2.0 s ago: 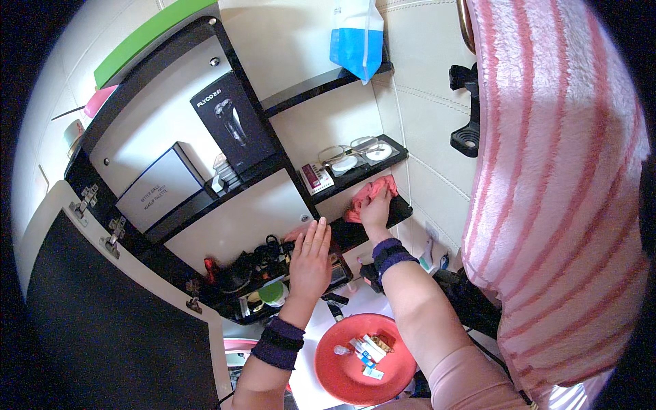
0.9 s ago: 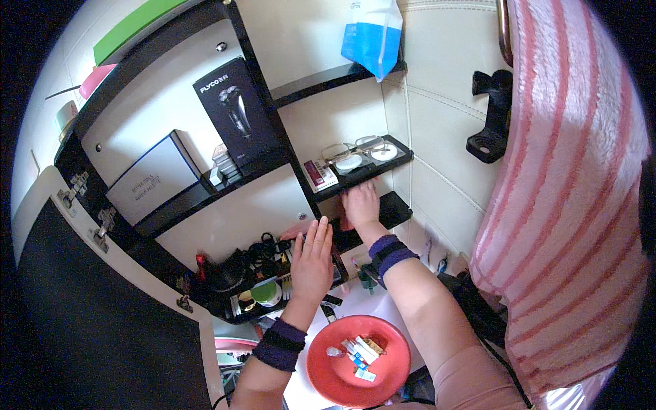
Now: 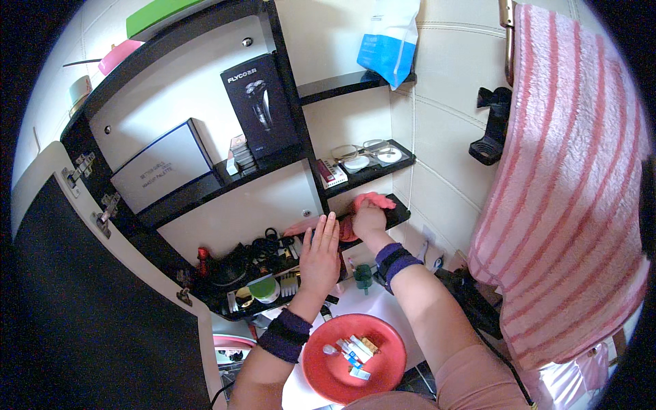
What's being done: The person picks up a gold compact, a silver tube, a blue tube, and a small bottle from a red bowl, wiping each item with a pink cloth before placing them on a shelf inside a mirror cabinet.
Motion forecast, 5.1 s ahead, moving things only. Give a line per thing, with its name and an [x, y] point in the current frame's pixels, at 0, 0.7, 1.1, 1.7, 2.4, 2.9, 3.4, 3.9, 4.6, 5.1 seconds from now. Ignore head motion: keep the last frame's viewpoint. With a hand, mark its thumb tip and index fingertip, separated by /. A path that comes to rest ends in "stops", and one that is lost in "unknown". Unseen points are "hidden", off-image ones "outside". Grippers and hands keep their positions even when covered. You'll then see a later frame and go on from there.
pink cloth: [367, 205] [360, 215] [364, 213] [349, 237] [362, 227] [365, 224] [366, 237] [346, 235] [387, 201] [348, 262]
left hand: [334, 253]/[336, 222] [335, 253]/[335, 222] [337, 252]/[337, 223] [343, 252]/[338, 225] [341, 256]/[337, 226] [344, 257]/[341, 226] [360, 269]/[356, 241] [356, 289]/[348, 266] [360, 303]/[353, 281] [363, 293]/[347, 276]
right hand: [357, 215]/[366, 201] [375, 181]/[381, 171] [371, 201]/[390, 186] [355, 234]/[353, 229] [375, 207]/[380, 199] [381, 206]/[387, 195] [374, 222]/[377, 215] [341, 234]/[343, 230] [382, 213]/[385, 205] [349, 256]/[351, 252]

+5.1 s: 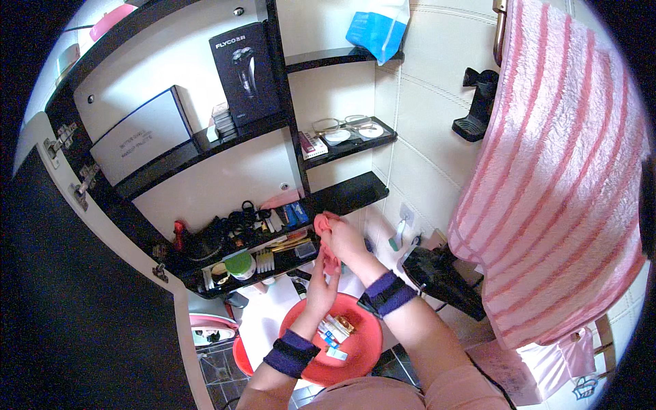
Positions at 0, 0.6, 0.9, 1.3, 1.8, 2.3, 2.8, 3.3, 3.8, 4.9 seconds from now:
pink cloth: [325, 238] [369, 179] [379, 164] [396, 176] [374, 166] [402, 215] [354, 209] [310, 187] [309, 188] [322, 196]
left hand: [339, 269]/[324, 252] [359, 177]/[358, 170] [390, 152]/[381, 144] [412, 185]/[397, 173] [387, 155]/[372, 152] [397, 220]/[396, 208] [352, 236]/[347, 209] [317, 223]/[300, 193] [319, 225]/[305, 197] [312, 276]/[298, 256]
right hand: [326, 232]/[328, 228] [376, 274]/[380, 254] [388, 298]/[397, 278] [388, 302]/[398, 281] [400, 309]/[407, 293] [386, 282]/[395, 264] [359, 219]/[345, 209] [310, 175]/[303, 175] [307, 180]/[301, 179] [328, 206]/[325, 201]

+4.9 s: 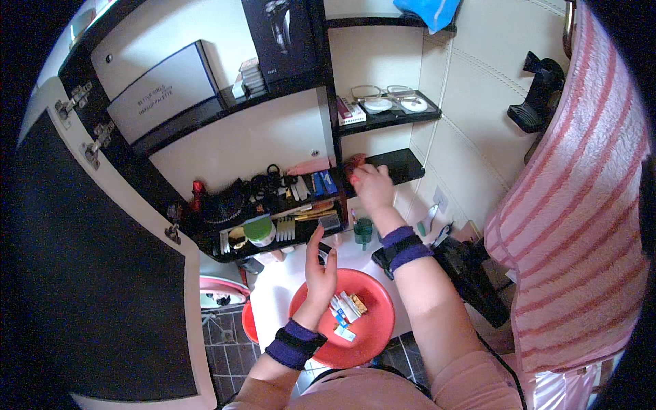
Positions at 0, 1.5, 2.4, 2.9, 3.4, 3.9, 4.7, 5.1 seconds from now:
pink cloth: [354, 168] [313, 330] [341, 286] [296, 283] [327, 271] [321, 296] [326, 259] [343, 260]
gold iridescent compact: [357, 304] [363, 306] [351, 295] [337, 283] [351, 282] [349, 277] [348, 282] [360, 261]
left hand: [332, 252]/[321, 229] [292, 317]/[304, 313] [345, 293]/[343, 278] [271, 262]/[287, 257] [335, 282]/[330, 261] [327, 283]/[322, 264] [335, 274]/[331, 251] [350, 275]/[346, 245]
right hand: [358, 180]/[356, 174] [361, 314]/[368, 303] [341, 304]/[344, 287] [348, 290]/[345, 279] [347, 288]/[343, 276] [367, 273]/[358, 261] [357, 283]/[342, 246] [369, 253]/[341, 236]

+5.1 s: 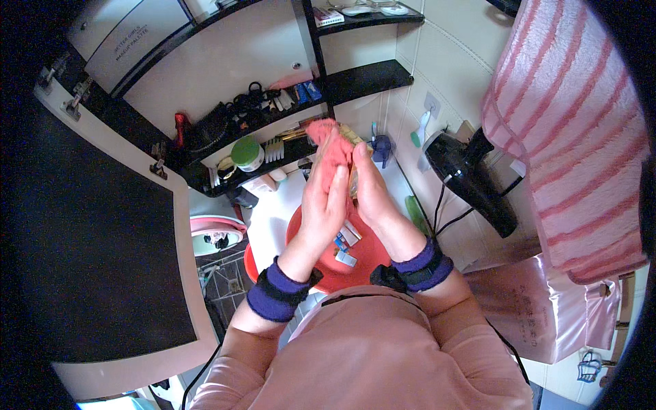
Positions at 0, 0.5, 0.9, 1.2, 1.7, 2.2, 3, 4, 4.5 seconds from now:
pink cloth: [332, 154] [328, 157] [324, 168] [333, 216] [328, 214] [314, 175] [321, 185] [340, 206] [344, 211]
gold iridescent compact: [351, 149] [346, 129] [338, 148] [320, 172] [325, 172] [332, 165] [340, 156] [395, 53] [384, 59]
left hand: [342, 170]/[335, 139] [330, 162]/[330, 137] [319, 151]/[323, 133] [302, 155]/[319, 147] [302, 153]/[317, 143] [303, 149]/[315, 137] [312, 161]/[322, 153] [329, 186]/[336, 182] [331, 189]/[339, 188]
right hand: [359, 141]/[328, 131] [348, 127]/[321, 129] [331, 145]/[336, 118] [313, 208]/[320, 132] [321, 205]/[328, 141] [342, 155]/[333, 149] [348, 163]/[351, 143] [391, 52]/[397, 49] [382, 65]/[393, 56]

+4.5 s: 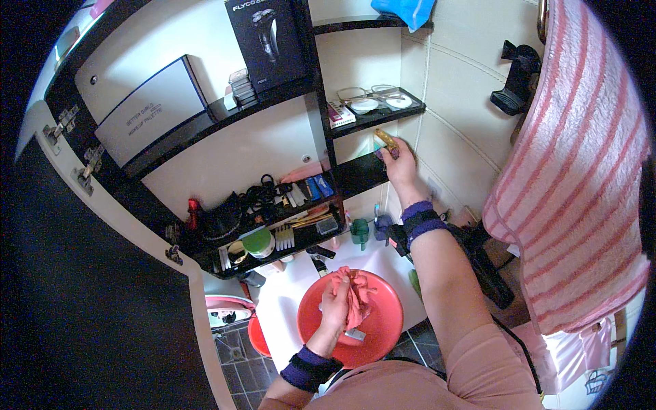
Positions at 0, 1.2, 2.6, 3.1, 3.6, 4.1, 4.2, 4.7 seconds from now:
gold iridescent compact: [385, 145] [376, 151] [362, 164] [362, 163] [376, 151] [394, 142] stops
right hand: [384, 151]/[394, 140] [385, 168]/[393, 148] [386, 148]/[388, 147] [371, 166]/[382, 152] [380, 163]/[390, 156] [395, 153]/[407, 149] [396, 154]/[408, 149] [377, 161]/[387, 146]

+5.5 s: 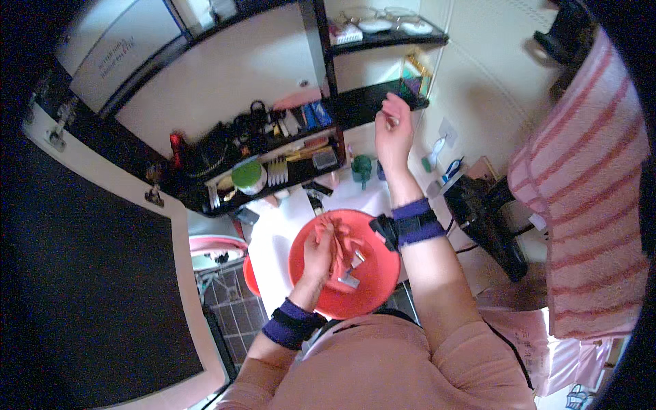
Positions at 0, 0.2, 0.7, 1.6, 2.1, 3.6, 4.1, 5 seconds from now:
pink cloth: [336, 246] [322, 247] [316, 274] [322, 233] [327, 225] [345, 230] [345, 248] [329, 254]
silver-white tube with gold cap: hidden [352, 246] [351, 246] [327, 228] [340, 240] [352, 184] [405, 95] [406, 94]
left hand: [329, 224]/[339, 222] [312, 227]/[318, 224] [311, 258]/[312, 254] [297, 222]/[311, 205] [300, 204]/[310, 193] [350, 217]/[350, 210] [346, 234]/[347, 228] [327, 241]/[327, 235]
right hand: [380, 115]/[389, 97] [360, 196]/[359, 186] [356, 255]/[358, 250] [342, 253]/[343, 238] [345, 259]/[349, 243] [362, 220]/[361, 212] [406, 114]/[402, 118] [397, 150]/[394, 148]

